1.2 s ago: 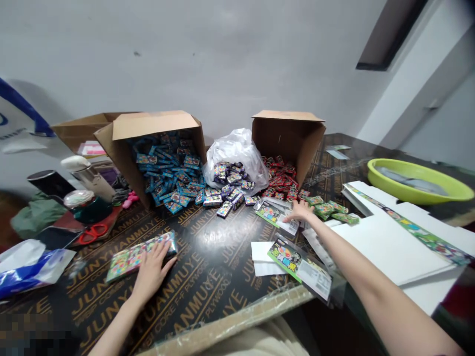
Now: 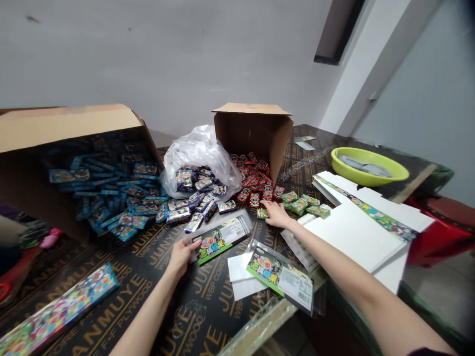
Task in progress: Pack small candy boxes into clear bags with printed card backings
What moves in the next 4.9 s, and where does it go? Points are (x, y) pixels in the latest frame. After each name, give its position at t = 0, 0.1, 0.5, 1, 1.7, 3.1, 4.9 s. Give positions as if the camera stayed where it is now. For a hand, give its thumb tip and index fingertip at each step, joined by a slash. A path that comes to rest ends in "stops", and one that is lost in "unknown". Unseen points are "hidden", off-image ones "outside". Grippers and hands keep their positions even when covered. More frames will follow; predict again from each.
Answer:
stack of clear bags with cards: (219, 237) (225, 238) (244, 229) (250, 233) stops
clear bag with printed card: hidden hidden hidden (247, 227) (169, 329) outside (186, 300)
left hand: (205, 241)/(196, 248) (211, 239)/(205, 242) (226, 228)/(220, 221) (198, 275)/(195, 259) (148, 343)/(195, 294) outside (198, 355)/(192, 317)
right hand: (265, 216)/(260, 202) (275, 215)/(271, 201) (257, 229)/(255, 212) (251, 224)/(253, 218) (186, 320)/(201, 301) unknown

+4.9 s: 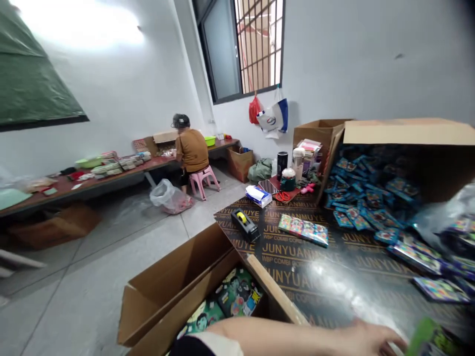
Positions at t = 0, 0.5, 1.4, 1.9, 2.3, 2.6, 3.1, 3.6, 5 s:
clear bag with printed card: (430, 341) (447, 352) outside outside outside (409, 318) (376, 310) (365, 302) (362, 298)
left hand: outside (439, 340)/(437, 349) outside outside (449, 355)/outside (359, 277)/(349, 264) outside/(422, 321) (391, 350)/(412, 316) (397, 350)/(410, 316)

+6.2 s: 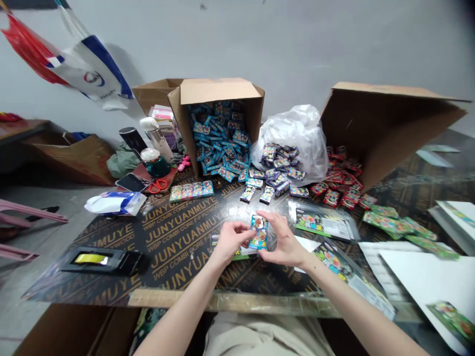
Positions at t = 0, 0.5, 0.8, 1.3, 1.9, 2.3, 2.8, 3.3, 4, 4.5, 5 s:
clear bag with printed card: (236, 247) (241, 250) (242, 259) (231, 250) (230, 256) (222, 255) (231, 255) (224, 245) (228, 248) (229, 254) (229, 254)
blue candy box: (258, 232) (285, 241) (281, 262) hidden hidden hidden hidden hidden hidden hidden hidden
purple candy box: (267, 195) (267, 195) (267, 195) (267, 195) (260, 222) (268, 222) (264, 247) hidden hidden hidden hidden
red candy box: hidden hidden hidden hidden hidden hidden hidden hidden (318, 192) (288, 236) (270, 265)
left hand: (258, 231)/(255, 235) (252, 267)/(254, 231) (249, 273)/(256, 234) (245, 266)/(242, 226) (243, 274)/(245, 236) (234, 267)/(236, 237) (240, 268)/(243, 236) (239, 257)/(239, 229) (242, 257)/(239, 230) (287, 254)/(277, 230) (273, 258)/(276, 244)
right hand: (262, 251)/(258, 216) (286, 254)/(286, 227) (285, 281)/(278, 244) (277, 231)/(282, 209) (261, 234)/(255, 215) (271, 239)/(270, 211) (269, 275)/(264, 231) (287, 211)/(293, 195) (316, 197)/(323, 185) (292, 252)/(282, 221) (276, 289)/(278, 245)

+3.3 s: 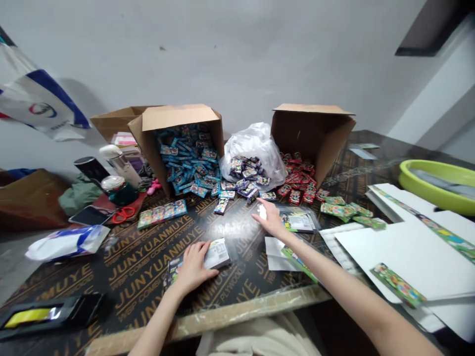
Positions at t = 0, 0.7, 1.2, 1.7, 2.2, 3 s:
red candy box: hidden (282, 194) (252, 236) (236, 266) (244, 248) hidden
left hand: (214, 270)/(213, 242) (218, 270)/(213, 243) (250, 252)/(243, 233) (237, 259)/(242, 246) (219, 279)/(216, 236) (222, 268)/(223, 242)
right hand: (254, 215)/(257, 200) (281, 199)/(286, 187) (258, 251)/(245, 224) (243, 288)/(240, 245) (247, 265)/(245, 235) (297, 209)/(299, 194)

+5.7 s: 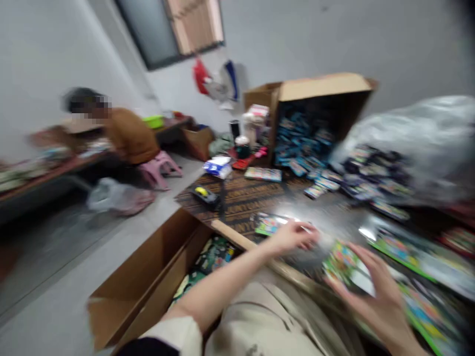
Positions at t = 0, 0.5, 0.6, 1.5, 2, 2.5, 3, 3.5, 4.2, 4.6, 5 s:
clear bag with printed card: (278, 226) (285, 222) (289, 222) (336, 244) (340, 248) (341, 248) (347, 250) (336, 246) (316, 245) (333, 243) (342, 246)
green candy box: (341, 263) (337, 255) (345, 251) hidden hidden hidden hidden hidden hidden hidden hidden
bundle of printed card backings: (438, 321) (438, 321) (438, 321) (438, 321) (438, 321) (438, 321) (438, 321) (463, 332) outside outside outside
left hand: (316, 238)/(316, 236) (301, 243)/(308, 214) (301, 242)/(312, 211) (324, 215)/(327, 218) (334, 218)/(333, 211) (343, 225)/(337, 220) (348, 229)/(343, 230) (332, 218)/(339, 218) (318, 220)/(318, 215) (334, 215)/(335, 212) (344, 222)/(347, 221)
right hand: (332, 273)/(345, 245) (338, 272)/(344, 240) (343, 265)/(351, 236) (359, 216)/(362, 211) (381, 229)/(385, 216) (373, 234)/(368, 229) (372, 234)/(362, 234) (418, 292)/(454, 270) (434, 288)/(437, 271) (391, 269)/(393, 266) (394, 272)/(387, 276)

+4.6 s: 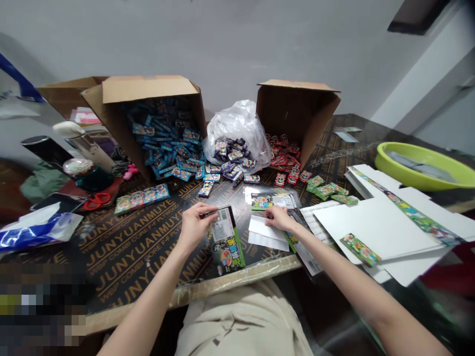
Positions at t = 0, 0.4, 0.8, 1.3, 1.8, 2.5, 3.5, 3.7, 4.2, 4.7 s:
clear bag with printed card: (226, 240) (227, 243) (226, 250) (221, 254) (209, 245) (214, 220) (199, 261) (199, 261) (200, 255) (134, 195)
left hand: (218, 215)/(219, 211) (223, 219)/(225, 216) (222, 223)/(225, 222) (225, 223)/(221, 225) (204, 230)/(200, 213) (217, 227)/(220, 212) (208, 236)/(206, 231) (211, 234)/(207, 232) (210, 240)/(207, 230) (153, 203)/(155, 195)
right hand: (266, 222)/(266, 220) (267, 225)/(266, 230) (237, 203)/(240, 205) (223, 220)/(229, 220) (263, 218)/(265, 213) (270, 224)/(268, 226) (203, 227)/(212, 224) (204, 227)/(213, 224) (219, 209)/(219, 196) (256, 232)/(253, 224)

